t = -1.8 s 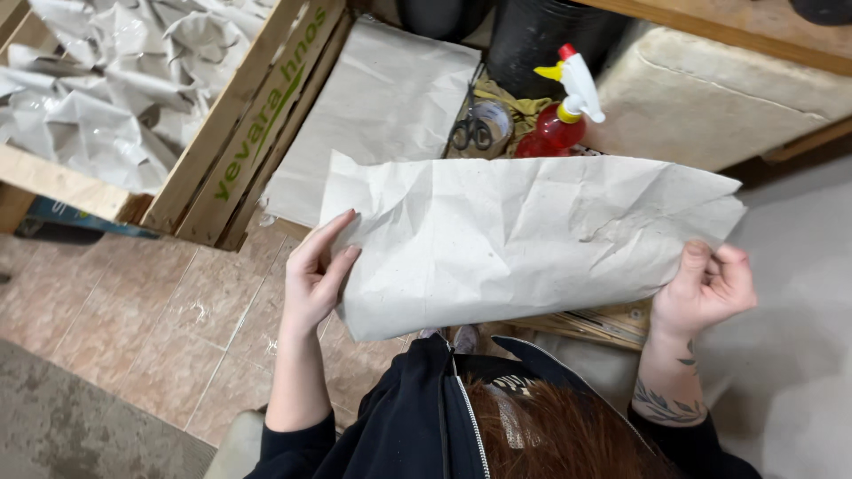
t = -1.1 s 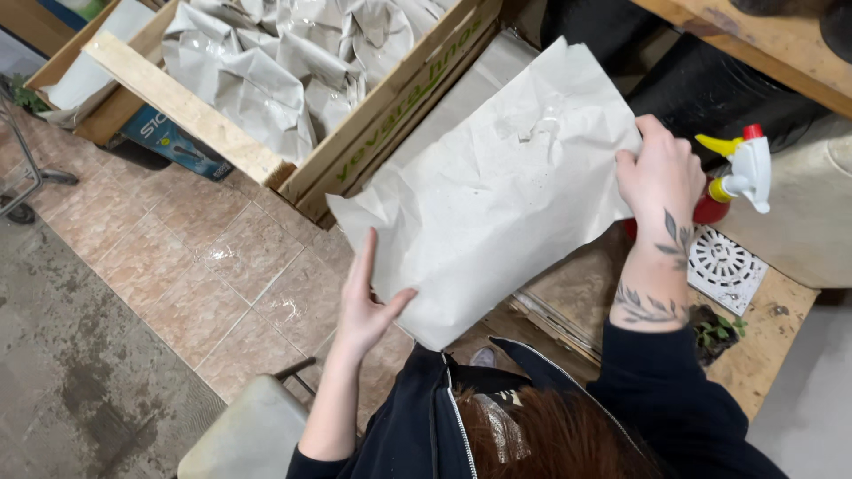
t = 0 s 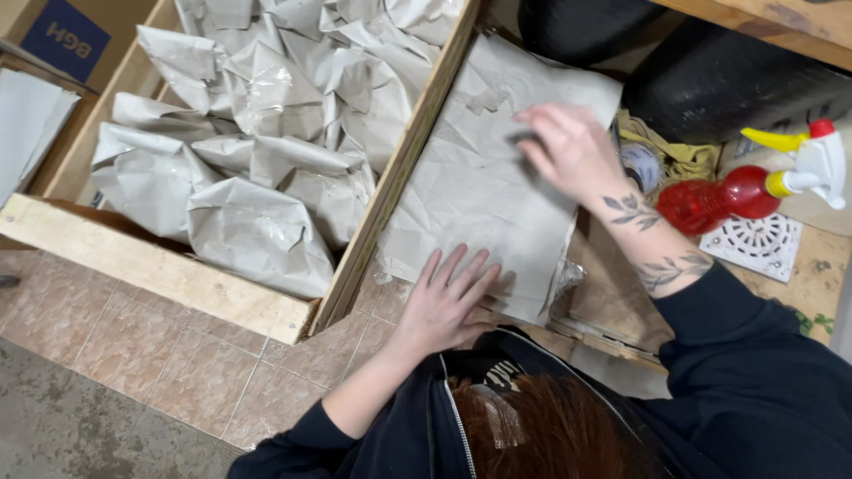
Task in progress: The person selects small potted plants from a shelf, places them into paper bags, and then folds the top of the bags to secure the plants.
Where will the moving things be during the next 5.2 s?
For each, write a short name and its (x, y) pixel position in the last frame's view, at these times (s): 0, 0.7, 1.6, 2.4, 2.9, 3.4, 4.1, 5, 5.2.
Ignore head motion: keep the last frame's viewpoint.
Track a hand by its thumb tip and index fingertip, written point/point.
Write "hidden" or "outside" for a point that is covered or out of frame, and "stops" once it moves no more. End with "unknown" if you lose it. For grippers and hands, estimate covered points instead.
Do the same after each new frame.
creased sheet of wrapping paper: (495, 180) (499, 169) (498, 184) (530, 193) stops
seedling in small square black pot: (812, 325) (812, 325) (812, 325) (812, 325) (812, 325) (767, 325) outside outside outside
left hand: (489, 322)/(495, 272) (471, 311)/(504, 289) (460, 306)/(505, 288) (539, 312)/(534, 313) (685, 347)/(702, 294) (686, 333)/(714, 288) (841, 293)/outside outside outside
right hand: (522, 147)/(521, 122) (460, 233)/(442, 188) (467, 99)/(478, 58) (571, 330)/(565, 295) (735, 372)/(740, 346) (703, 340)/(737, 306) (843, 283)/outside outside outside

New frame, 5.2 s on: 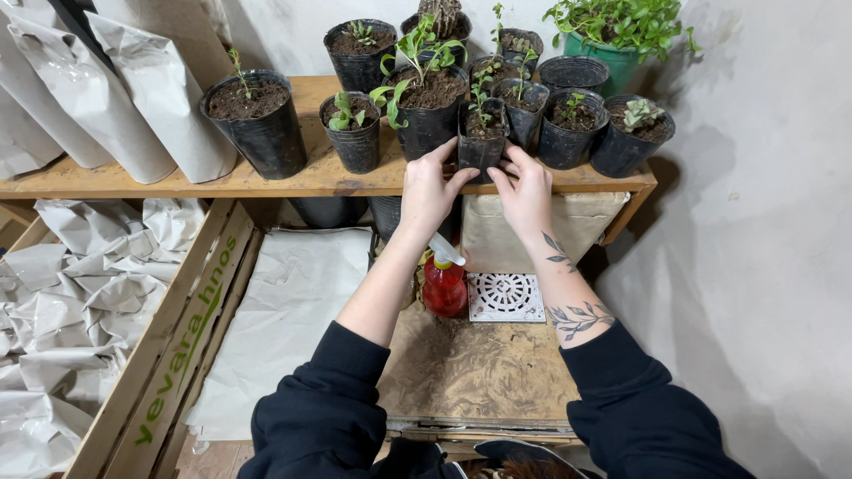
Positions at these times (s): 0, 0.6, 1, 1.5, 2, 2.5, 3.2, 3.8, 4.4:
paper bag with folded taped top: (170, 104) (170, 104) (170, 104) (170, 104) (170, 104) (170, 104) (208, 85) (189, 90) (343, 179)
left hand: (478, 170)/(457, 135) (464, 160)/(452, 148) (464, 164)/(456, 149) (445, 231)/(437, 197) (422, 398)/(416, 394) (236, 249)/(219, 242) (241, 164)/(203, 125) (226, 164)/(186, 127) (341, 278)/(277, 229)
right hand: (489, 168)/(498, 138) (483, 159)/(488, 134) (486, 163)/(493, 136) (509, 224)/(516, 185) (446, 374)/(430, 354) (291, 288)/(281, 249) (230, 159)/(264, 114) (210, 160)/(239, 118) (347, 270)/(380, 221)

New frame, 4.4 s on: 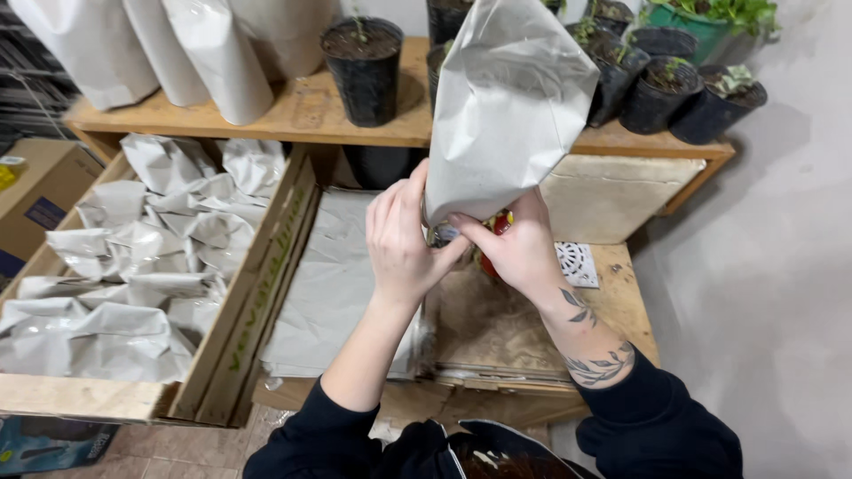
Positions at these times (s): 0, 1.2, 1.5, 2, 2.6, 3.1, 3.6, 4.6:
paper bag with folded taped top: (503, 113) (591, 328) (617, 319) (617, 318) (622, 316) (623, 316) (622, 316) (617, 323)
left hand: (465, 218)/(424, 162) (573, 363)/(560, 301) (601, 316)/(596, 280) (607, 295)/(602, 296) (605, 316)/(596, 310) (585, 314)/(580, 318) (584, 312)/(578, 319) (583, 310)/(585, 309)
right hand: (461, 214)/(496, 169) (581, 369)/(590, 319) (636, 360)/(654, 305) (630, 327)/(632, 315) (596, 317)/(606, 321) (598, 314)/(610, 318) (599, 317)/(605, 321) (636, 318)/(643, 315)

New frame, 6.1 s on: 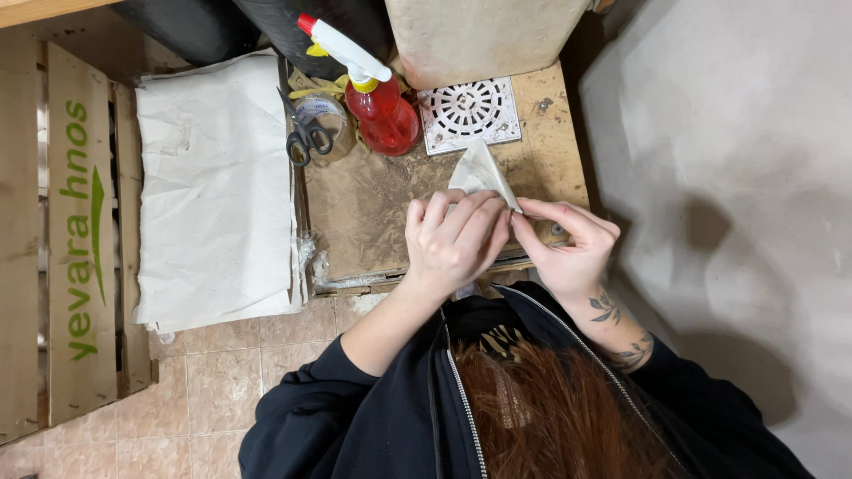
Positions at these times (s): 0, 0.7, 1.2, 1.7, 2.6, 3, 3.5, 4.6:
paper bag with folded taped top: (479, 180) (473, 182) (472, 189) (471, 188) (471, 192) (473, 196) (472, 197) (473, 208)
left hand: (508, 211)/(502, 203) (495, 209)/(494, 207) (495, 215)/(491, 213) (491, 213)/(489, 211) (489, 216)/(488, 217) (494, 220)/(482, 213) (489, 213)/(485, 215) (488, 227)/(468, 209)
right hand: (513, 207)/(518, 202) (511, 206)/(512, 212) (509, 203)/(507, 209) (507, 205)/(503, 214) (505, 204)/(499, 213) (502, 207)/(502, 204) stops

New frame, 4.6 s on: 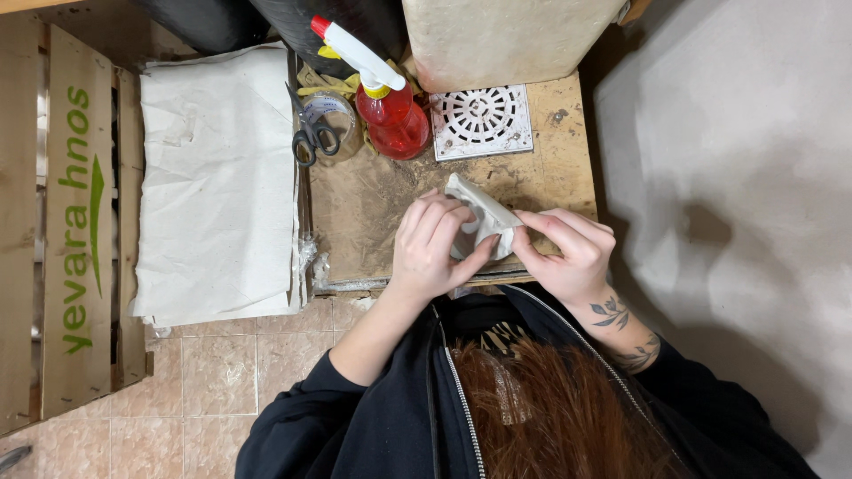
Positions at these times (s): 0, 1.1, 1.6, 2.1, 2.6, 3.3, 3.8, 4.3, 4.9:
paper bag with folded taped top: (482, 218) (486, 222) (481, 225) (480, 229) (481, 236) (483, 233) (489, 230) (485, 239) (498, 235)
left hand: (496, 239)/(476, 218) (473, 233)/(467, 233) (457, 244)/(443, 230) (472, 229)/(474, 199) (470, 231)/(468, 210) (471, 227)/(471, 213) (461, 224)/(471, 222) (461, 225)/(470, 221) (464, 236)/(474, 227)
right hand: (524, 215)/(518, 220) (522, 218)/(505, 212) (518, 212)/(502, 204) (509, 255)/(507, 235) (499, 243)/(514, 225) (479, 233)/(504, 236) (486, 239)/(516, 233) (483, 255)/(493, 246) (479, 239)/(482, 239)

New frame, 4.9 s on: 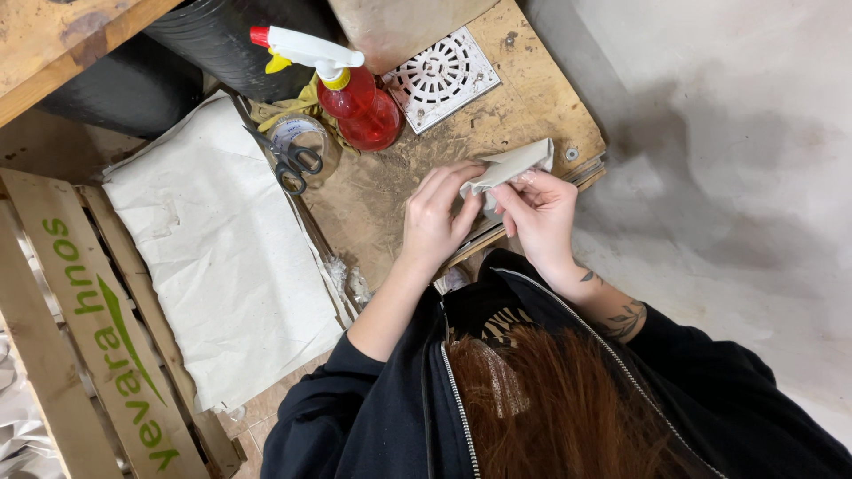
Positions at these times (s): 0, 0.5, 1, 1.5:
left hand: (478, 186)/(484, 172) (473, 183)/(481, 174) (460, 179)/(470, 169) (495, 195)/(495, 160)
right hand: (491, 185)/(493, 184) (494, 187)/(496, 185) (518, 201)/(519, 198) (543, 214)/(534, 218)

